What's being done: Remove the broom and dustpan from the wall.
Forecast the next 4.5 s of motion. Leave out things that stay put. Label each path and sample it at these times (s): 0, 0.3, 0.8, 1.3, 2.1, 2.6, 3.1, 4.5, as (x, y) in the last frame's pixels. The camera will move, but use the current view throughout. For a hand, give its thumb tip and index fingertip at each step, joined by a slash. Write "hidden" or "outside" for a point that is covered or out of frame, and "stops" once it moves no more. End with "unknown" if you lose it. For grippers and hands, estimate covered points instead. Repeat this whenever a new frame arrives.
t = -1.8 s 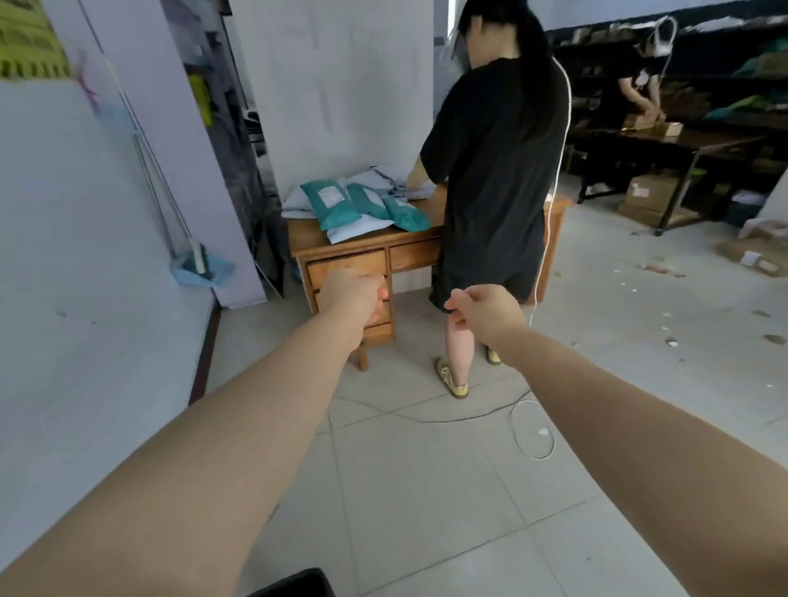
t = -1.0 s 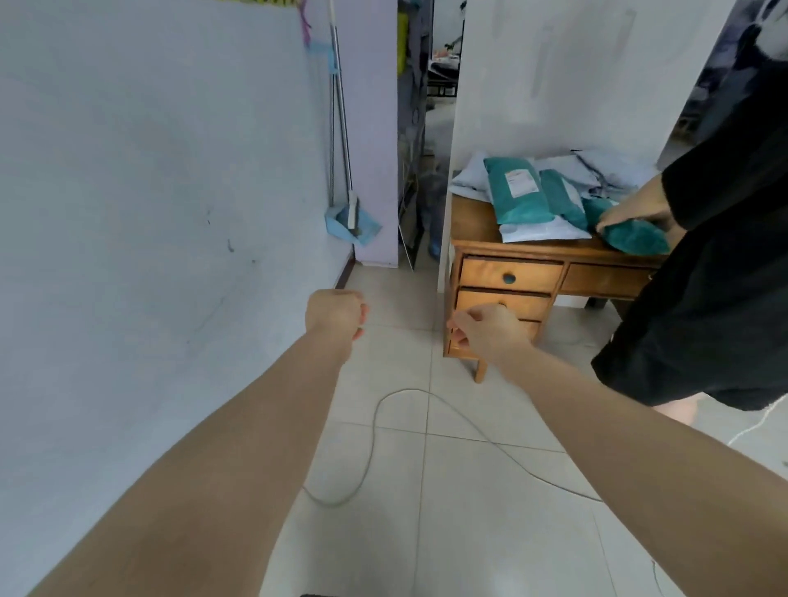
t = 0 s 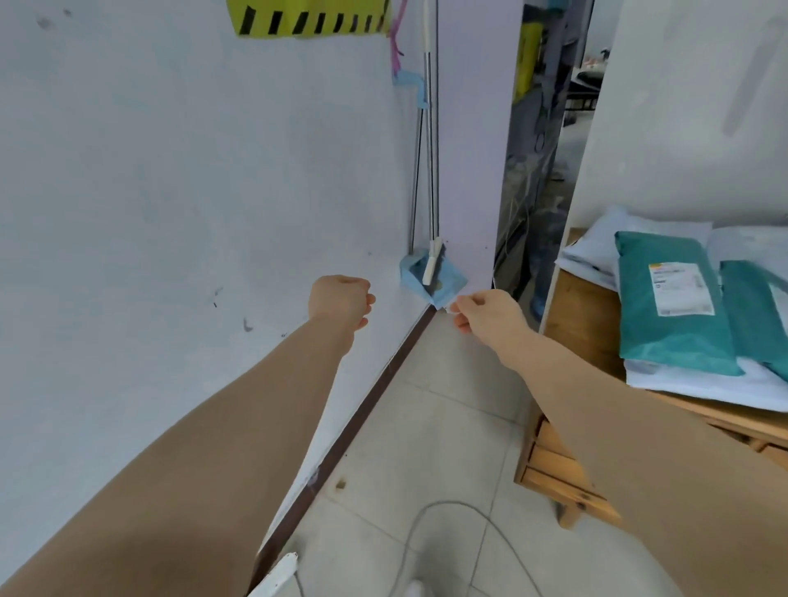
broom with metal pole and white grip: (432, 166) (432, 166) (432, 166) (432, 166) (426, 160) (429, 163) (430, 162) (462, 229)
blue long-handled dustpan with pink ribbon: (432, 278) (432, 278) (432, 278) (432, 278) (426, 166) (426, 165) (422, 130) (454, 213)
left hand: (361, 286)/(369, 285) (369, 215)/(374, 215) (377, 139)/(382, 139) (404, 84)/(406, 85) (394, 43)/(401, 43) (402, 30)/(395, 24) (396, 32)/(395, 33) (430, 105)/(432, 110)
right hand: (460, 298)/(451, 310) (447, 230)/(440, 242) (437, 156)/(430, 163) (443, 105)/(438, 113) (417, 86)/(423, 84) (420, 86)/(424, 87) (421, 85)/(424, 86) (451, 153)/(453, 147)

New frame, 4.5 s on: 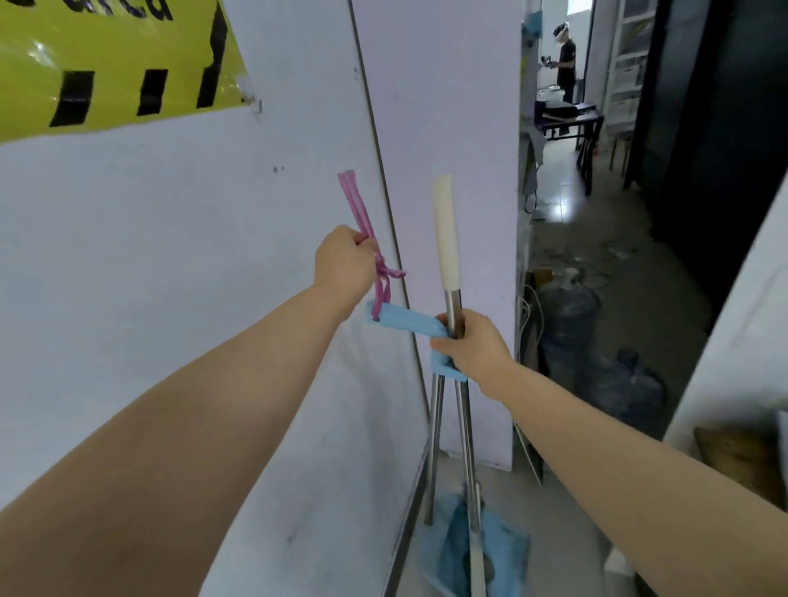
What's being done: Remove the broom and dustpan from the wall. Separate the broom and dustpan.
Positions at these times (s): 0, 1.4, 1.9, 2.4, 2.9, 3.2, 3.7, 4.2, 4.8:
broom with metal pole and white grip: (464, 406) outside hidden hidden hidden hidden hidden hidden hidden
blue long-handled dustpan with pink ribbon: (474, 548) outside outside hidden hidden hidden hidden hidden hidden
left hand: (365, 245)/(371, 251) outside unknown
right hand: (431, 341)/(434, 325) outside unknown

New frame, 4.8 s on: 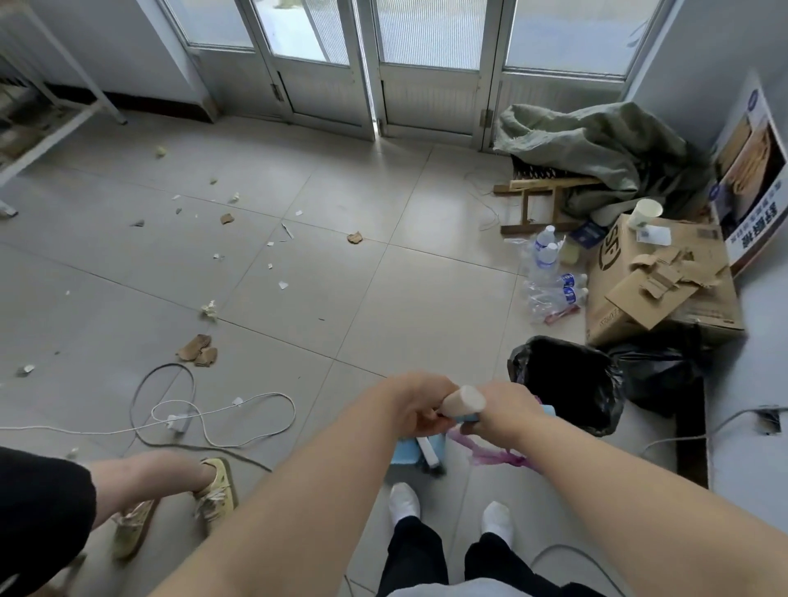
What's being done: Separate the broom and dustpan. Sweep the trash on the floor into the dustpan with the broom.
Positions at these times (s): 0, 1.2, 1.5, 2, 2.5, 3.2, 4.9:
broom with metal pole and white grip: (441, 425) (377, 309) (335, 262) (322, 194) (356, 127) (294, 127) (267, 161)
blue long-handled dustpan with pink ribbon: (416, 449) (429, 325) (398, 274) (384, 223) (381, 173) (340, 144) (272, 149)
left hand: (448, 407)/(451, 412) (375, 324)/(377, 324) (327, 285)/(330, 284) (322, 222)/(325, 219) (356, 154)/(356, 146) (287, 146)/(288, 139) (262, 164)/(256, 148)
right hand: (467, 422)/(464, 405) (464, 308)/(467, 306) (435, 255)/(440, 257) (415, 198)/(421, 199) (413, 153)/(413, 158) (369, 111)/(370, 120) (257, 118)/(258, 124)

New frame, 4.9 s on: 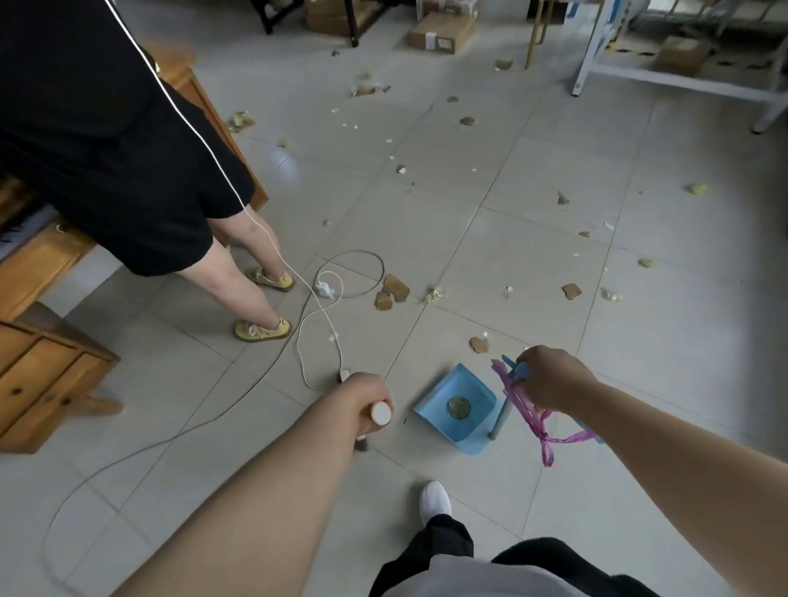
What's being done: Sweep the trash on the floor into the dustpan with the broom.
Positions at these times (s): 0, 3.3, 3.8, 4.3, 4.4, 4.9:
broom with metal pole and white grip: (367, 416) (429, 228) (509, 209) (729, 236) (769, 253) outside
blue long-handled dustpan with pink ribbon: (458, 407) (464, 333) (497, 327) (616, 358) (645, 370) (692, 414)
long cardboard scrap: (395, 287) (395, 287) (505, 257) (520, 260) (523, 261) (538, 265)
small brown cardboard scrap: (384, 300) (384, 300) (510, 236) hidden hidden hidden
crumpled pale paper scrap: (433, 294) (433, 294) (531, 218) hidden hidden hidden
left hand: (381, 404)/(386, 400) (432, 249)/(442, 246) (510, 221)/(517, 218) (718, 240)/(746, 237) (756, 260)/(780, 254) outside
right hand: (522, 380)/(520, 378) (508, 261)/(513, 263) (574, 259)/(578, 265) outside outside outside

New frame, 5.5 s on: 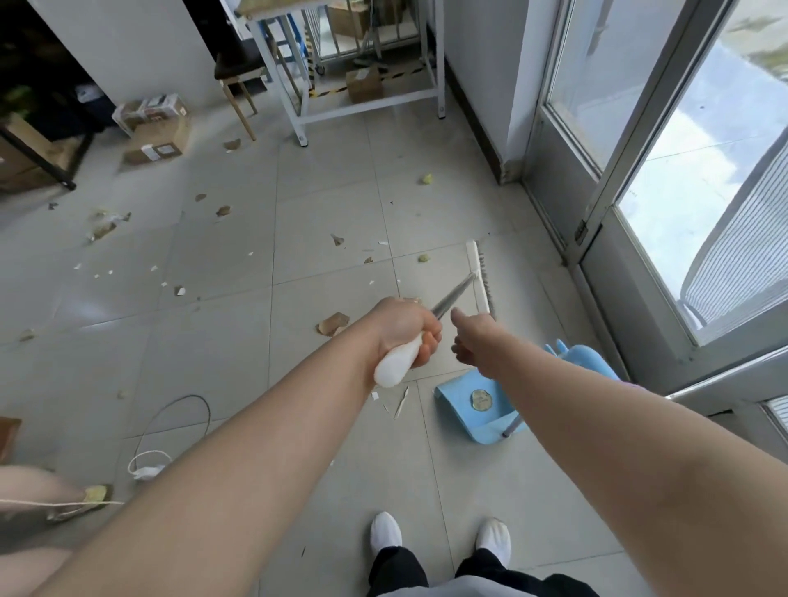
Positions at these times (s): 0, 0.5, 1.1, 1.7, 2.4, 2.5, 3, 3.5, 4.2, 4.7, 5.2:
broom with metal pole and white grip: (446, 302) (421, 282) (379, 307) (384, 292) (365, 281) (369, 284) (364, 261) (371, 253) (378, 334) (395, 385) (287, 543)
blue long-handled dustpan with pink ribbon: (480, 402) (480, 402) (480, 402) (480, 402) (480, 402) (480, 402) (480, 402) (480, 402) (480, 402) (488, 414) (429, 440)
left hand: (432, 333)/(438, 325) (396, 388)/(384, 387) (361, 381)/(321, 300) (360, 392)/(351, 330) (368, 401)/(358, 401) (367, 407)/(361, 408) (396, 389)/(375, 389) (357, 385)/(359, 375) (383, 367)/(384, 371) (390, 430)/(393, 432) (293, 564)/(295, 566)
right hand: (455, 311)/(451, 335) (416, 293)/(412, 288) (382, 299)/(375, 295) (381, 315)/(373, 307) (370, 296)/(367, 288) (373, 300)/(368, 293) (369, 261)/(368, 264) (368, 262)/(373, 268) (480, 332)/(502, 323) (550, 413)/(546, 417) (440, 410)/(443, 414)

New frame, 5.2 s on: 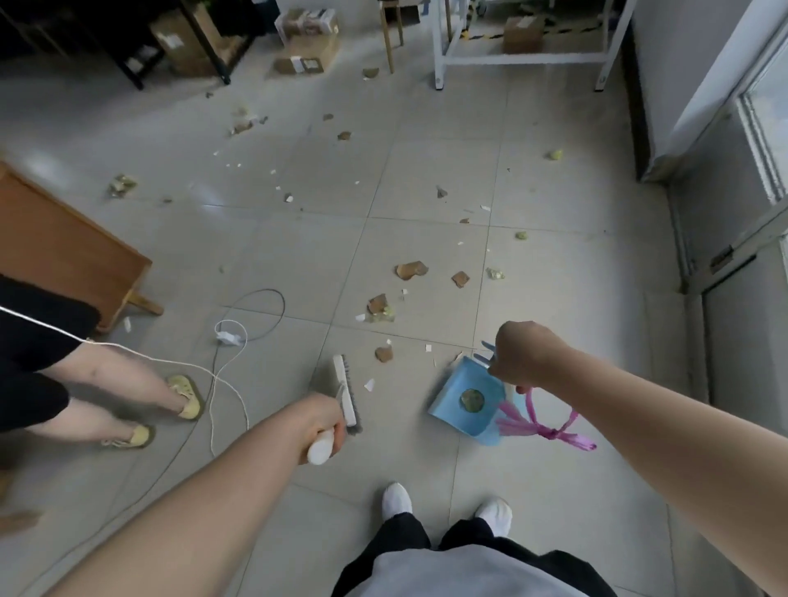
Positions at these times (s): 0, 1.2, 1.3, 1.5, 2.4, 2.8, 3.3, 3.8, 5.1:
broom with metal pole and white grip: (339, 412) (382, 303) (408, 314) (465, 336) (397, 252) (517, 232) (511, 219) (423, 164) (504, 121)
blue long-handled dustpan with pink ribbon: (472, 400) (438, 384) (448, 398) (466, 422) (438, 317) (497, 293) (537, 278) (488, 228) (581, 157)
small rounded cardboard scrap: (384, 353) (394, 308) (394, 304) (400, 307) hidden hidden hidden hidden hidden
long cardboard scrap: (410, 270) (410, 270) (410, 270) (410, 270) (410, 270) (410, 270) (410, 270) (412, 178) hidden
small brown cardboard scrap: (377, 304) (377, 304) (377, 304) (377, 304) (377, 304) (377, 304) (390, 247) (402, 194) (465, 149)
square cardboard scrap: (461, 279) (461, 279) (461, 279) (461, 279) (461, 279) (461, 279) (461, 279) (419, 228) (482, 174)
crumpled pale paper scrap: (383, 315) (385, 291) (386, 288) (389, 288) hidden hidden hidden (412, 201) (473, 163)
left hand: (338, 432)/(342, 431) (368, 325)/(368, 320) (392, 337)/(393, 336) (442, 356)/(444, 352) (369, 266)/(381, 265) (476, 255)/(491, 242) (474, 228)/(479, 236) (393, 179)/(398, 177) (481, 138)/(489, 136)
right hand: (508, 361)/(511, 365) (512, 419)/(509, 412) (523, 443)/(519, 434) (535, 475)/(535, 467) (486, 342)/(491, 341) (550, 311)/(551, 311) (574, 284)/(576, 288) (544, 224)/(545, 230) (630, 137)/(627, 143)

